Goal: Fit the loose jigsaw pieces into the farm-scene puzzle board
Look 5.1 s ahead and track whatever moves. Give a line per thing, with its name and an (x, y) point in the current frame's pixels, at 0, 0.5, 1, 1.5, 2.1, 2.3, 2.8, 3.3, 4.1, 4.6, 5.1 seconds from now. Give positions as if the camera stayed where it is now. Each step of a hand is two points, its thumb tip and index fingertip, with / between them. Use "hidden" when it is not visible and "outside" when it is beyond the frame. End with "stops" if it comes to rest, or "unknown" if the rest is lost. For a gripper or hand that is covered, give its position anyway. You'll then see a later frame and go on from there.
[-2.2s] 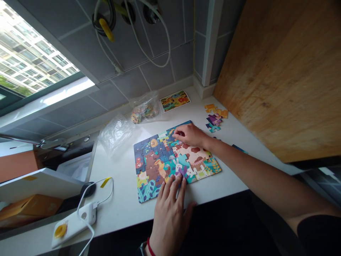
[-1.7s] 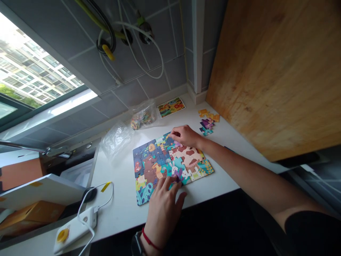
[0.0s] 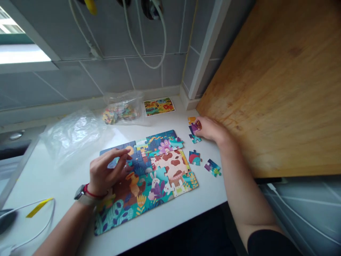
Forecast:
purple jigsaw piece with orange back: (196, 127) (185, 132) (165, 132) (137, 161) (142, 158) (158, 159) (163, 161) stops
left hand: (126, 157)/(130, 154) (126, 157)/(131, 155) (122, 153)/(127, 151) (141, 165)/(142, 160) (139, 163)/(143, 161) (140, 163)/(144, 163) stops
right hand: (197, 133)/(194, 126) (187, 136)/(186, 128) (170, 138)/(167, 129) (149, 156)/(145, 144) (152, 149)/(157, 145) (161, 152)/(171, 147) (164, 154)/(174, 152) (170, 149)/(165, 134) (168, 155)/(160, 136) (168, 156)/(159, 144) (169, 156)/(161, 156)

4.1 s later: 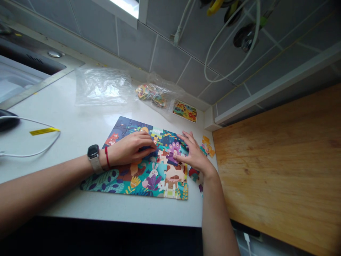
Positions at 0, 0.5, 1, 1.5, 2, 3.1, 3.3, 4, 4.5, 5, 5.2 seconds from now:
purple jigsaw piece with orange back: (174, 159) (174, 160) (173, 159) (174, 160) (174, 160) (174, 160) (174, 160) (176, 159) (180, 154) (189, 140) (192, 136)
left hand: (155, 150)/(156, 153) (155, 150)/(156, 152) (155, 150)/(156, 152) (155, 150)/(156, 152) (156, 150)/(156, 152) (156, 150)/(156, 152) (155, 150)/(156, 152) (167, 154)/(173, 152) (166, 153)/(171, 150) (165, 152)/(171, 150) (163, 151)/(171, 150)
right hand: (174, 156)/(176, 136) (174, 157)/(172, 142) (175, 157)/(169, 153) (172, 156)/(172, 145) (171, 156)/(176, 133) (177, 168)/(178, 152) (176, 167)/(179, 158) (176, 168)/(179, 158) (184, 152)/(180, 154) (192, 139)/(193, 146) (195, 136)/(194, 141)

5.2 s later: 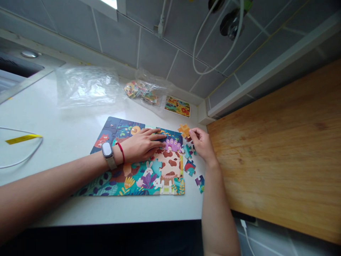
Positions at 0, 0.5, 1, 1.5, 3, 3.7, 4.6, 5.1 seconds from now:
purple jigsaw piece with orange back: (184, 131) (166, 144) (166, 149) (171, 149) (177, 158) stops
left hand: (157, 149)/(165, 147) (153, 139)/(164, 139) (152, 139)/(164, 140) (153, 139)/(164, 141) (157, 142)/(164, 143) stops
right hand: (188, 130)/(188, 136) (171, 143)/(170, 145) (169, 148)/(169, 143) (174, 146)/(173, 143) (174, 154)/(185, 155) (186, 132)/(189, 140) (214, 138)/(212, 136) (199, 139)/(202, 139)

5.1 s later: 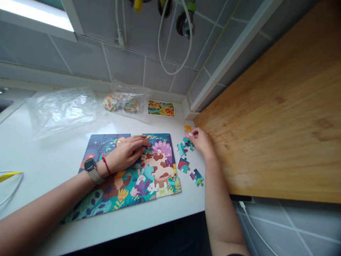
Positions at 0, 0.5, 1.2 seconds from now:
pink and orange patterned jigsaw piece: (189, 136) (155, 155) hidden
left hand: (144, 148)/(150, 147) (145, 150)/(151, 148) (149, 163)/(156, 158)
right hand: (186, 135)/(190, 134) (157, 156)/(160, 155) (159, 156)/(165, 155)

